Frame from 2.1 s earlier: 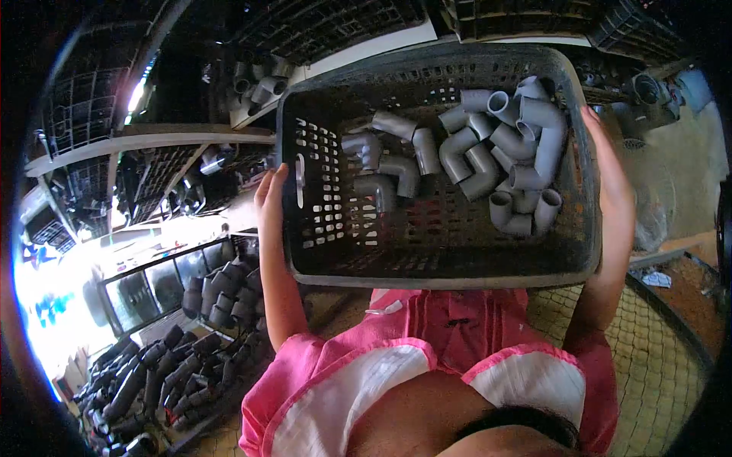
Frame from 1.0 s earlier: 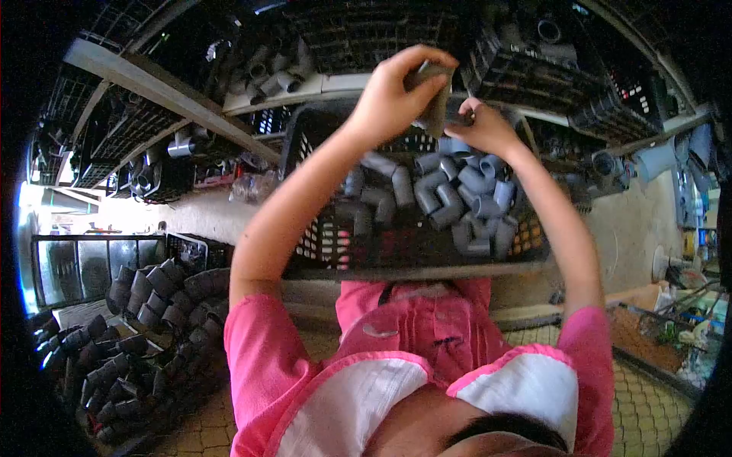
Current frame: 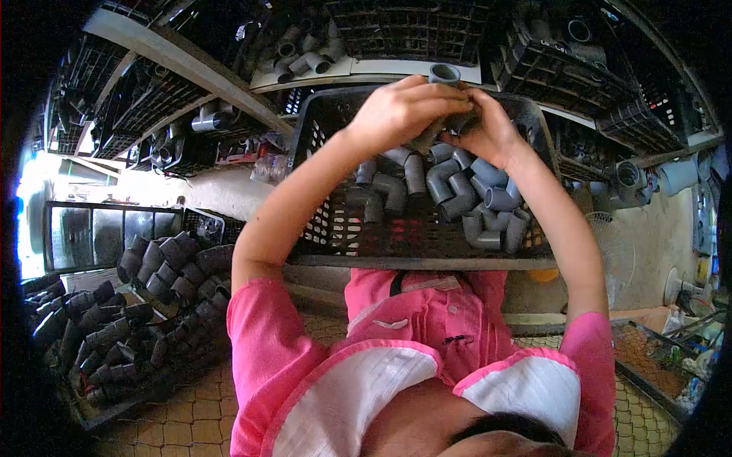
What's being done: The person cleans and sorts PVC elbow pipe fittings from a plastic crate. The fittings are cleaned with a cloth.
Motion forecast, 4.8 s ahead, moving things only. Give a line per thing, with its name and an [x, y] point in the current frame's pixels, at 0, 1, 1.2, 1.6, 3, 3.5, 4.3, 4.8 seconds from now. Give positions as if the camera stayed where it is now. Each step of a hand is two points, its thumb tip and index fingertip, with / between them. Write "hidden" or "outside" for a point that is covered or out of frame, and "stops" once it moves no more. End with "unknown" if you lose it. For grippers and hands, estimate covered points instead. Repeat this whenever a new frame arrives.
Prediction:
grey-green cleaning cloth: [440, 126] [437, 72] [453, 59] [436, 75] [476, 99] [434, 93] [467, 104] [473, 105]
grey PVC elbow fitting: [451, 97] [455, 86] [457, 83] [448, 92] [488, 77] [466, 80] [488, 95] [485, 106]
left hand: [438, 115]/[462, 101] [436, 63]/[443, 47] [445, 53]/[448, 37] [433, 79]/[446, 61] [471, 94]/[479, 80] [437, 90]/[447, 75] [460, 120]/[486, 105] [465, 100]/[478, 82]
right hand: [465, 83]/[440, 90] [470, 74]/[451, 92] [470, 62]/[451, 73] [462, 79]/[445, 84] [492, 80]/[480, 77] [482, 69]/[462, 66] [502, 71]/[477, 78] [488, 70]/[453, 81]

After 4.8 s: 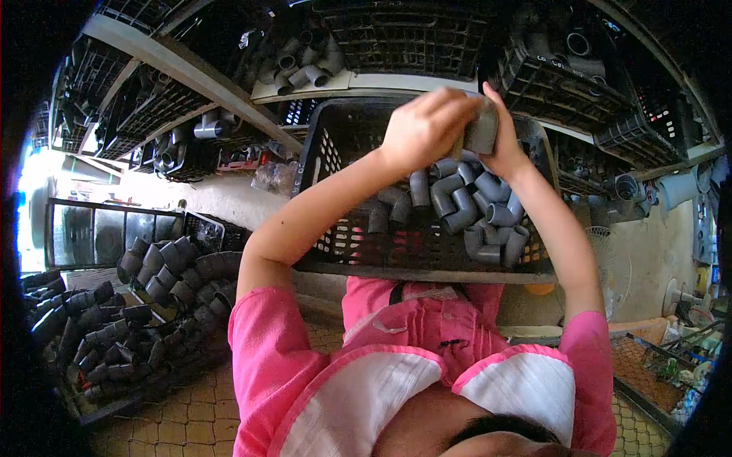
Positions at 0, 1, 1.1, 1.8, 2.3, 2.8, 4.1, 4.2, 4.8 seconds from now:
grey-green cleaning cloth: [471, 123] [472, 145] [473, 137] [402, 70] [422, 63] [444, 104] [442, 124] [438, 124] [419, 104]
grey PVC elbow fitting: [484, 123] [474, 118] [474, 116] [472, 145] [465, 141] [475, 127] [440, 95] [439, 94] [450, 77]
left hand: [464, 118]/[476, 100] [458, 145]/[487, 129] [454, 131]/[478, 114] [411, 41]/[380, 44] [424, 35]/[403, 43] [458, 97]/[455, 74] [457, 113]/[430, 95] [454, 106]/[428, 92] [437, 89]/[428, 87]
right hand: [487, 87]/[453, 97] [499, 82]/[453, 101] [492, 84]/[452, 101] [456, 115]/[454, 117] [449, 111]/[445, 111] [475, 100]/[464, 100] [453, 128]/[447, 76] [457, 127]/[446, 75] [474, 96]/[475, 57]

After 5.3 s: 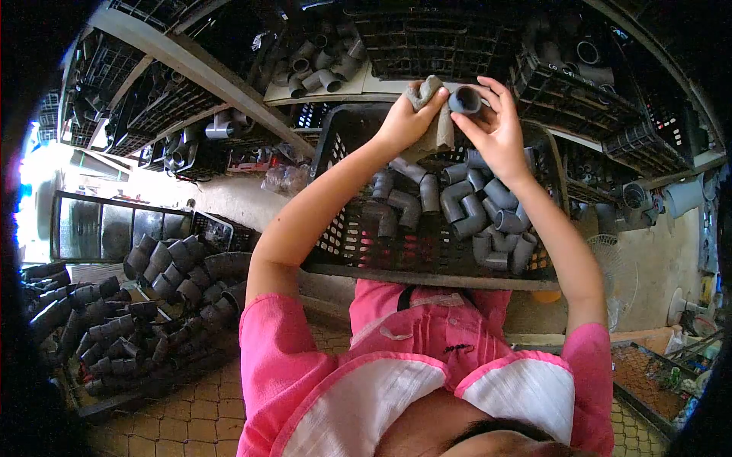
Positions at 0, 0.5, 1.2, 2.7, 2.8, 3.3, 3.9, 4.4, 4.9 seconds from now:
grey-green cleaning cloth: [433, 114] [419, 117] [424, 110] [449, 98] [451, 89] [465, 90] [461, 83] [459, 97] [456, 102]
grey PVC elbow fitting: [462, 101] [446, 110] [448, 123] [447, 129] [455, 122] [462, 117] [471, 79] [477, 78] [483, 101]
left hand: [444, 90]/[436, 87] [439, 97]/[436, 85] [439, 85]/[420, 88] [435, 89]/[433, 101] [437, 91]/[435, 96] [449, 109]/[469, 92] [444, 100]/[457, 78] [458, 116]/[454, 85] [447, 129]/[458, 104]
right hand: [456, 116]/[473, 80] [455, 136]/[443, 111] [457, 120]/[445, 108] [455, 147]/[448, 113] [450, 140]/[453, 109] [476, 112]/[457, 101] [496, 96]/[471, 87] [492, 101]/[463, 101] [505, 86]/[470, 103]

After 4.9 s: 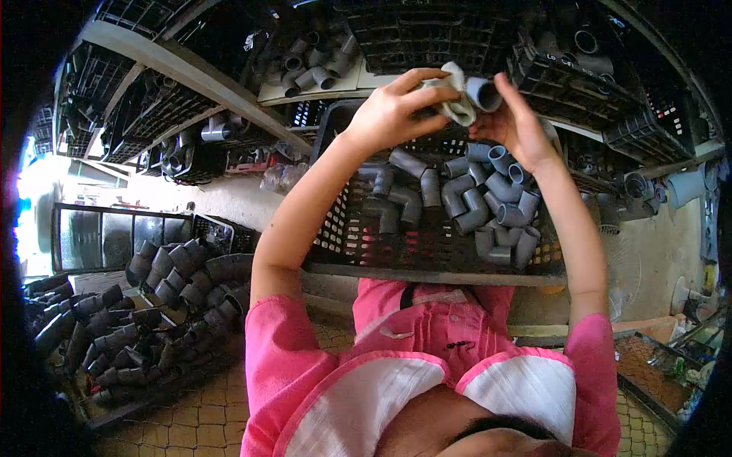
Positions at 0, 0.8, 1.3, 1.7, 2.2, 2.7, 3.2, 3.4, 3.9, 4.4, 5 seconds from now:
grey-green cleaning cloth: [453, 96] [437, 120] [437, 128] [439, 148] [386, 69] [312, 20] [332, 38] [330, 38] [347, 94] [393, 116] [463, 104]
grey PVC elbow fitting: [480, 94] [461, 126] [456, 111] [465, 131] [426, 77] [326, 14] hidden hidden hidden hidden hidden
grey PVC elbow fitting: [430, 189] [430, 189] [430, 189] [430, 189] [430, 189] [430, 189] [430, 189] [430, 189] [430, 189] [440, 203] [486, 96]
left hand: [444, 123]/[454, 97] [438, 142]/[444, 103] [438, 151]/[432, 127] [434, 162]/[439, 133] [406, 91]/[392, 85] [328, 29]/[304, 25] [337, 50]/[321, 42] [337, 49]/[318, 44] [377, 73]/[362, 80] [405, 85]/[392, 75] [469, 123]/[456, 93]
right hand: [503, 78]/[467, 96] [459, 148]/[460, 105] [473, 108]/[464, 74] [458, 156]/[455, 124] [458, 121]/[460, 74] [446, 205]/[442, 173] [453, 197]/[450, 171] [456, 188]/[453, 163] [436, 178]/[438, 158] [432, 200]/[419, 162] [490, 106]/[491, 84]

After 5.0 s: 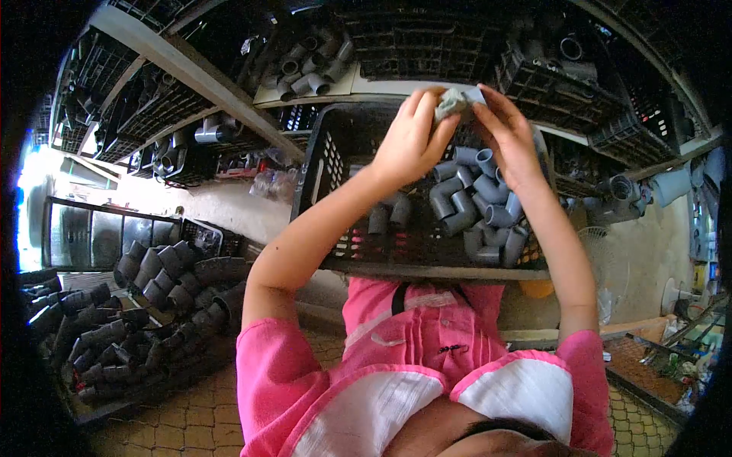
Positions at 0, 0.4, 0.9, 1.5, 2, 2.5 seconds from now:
grey-green cleaning cloth: [451, 105] [480, 139] [487, 165] [475, 133] [470, 130] [477, 169]
grey PVC elbow fitting: [471, 98] [482, 109] [472, 119] [468, 111] [471, 120] [471, 130]
left hand: [456, 122]/[444, 95] [467, 168]/[486, 132] [462, 166]/[490, 132] [454, 147]/[481, 127] [442, 147]/[475, 117] [448, 170]/[485, 152]
right hand: [475, 108]/[477, 88] [500, 94]/[468, 101] [486, 100]/[460, 110] [486, 92]/[459, 101] [482, 89]/[455, 110] [482, 104]/[459, 119]

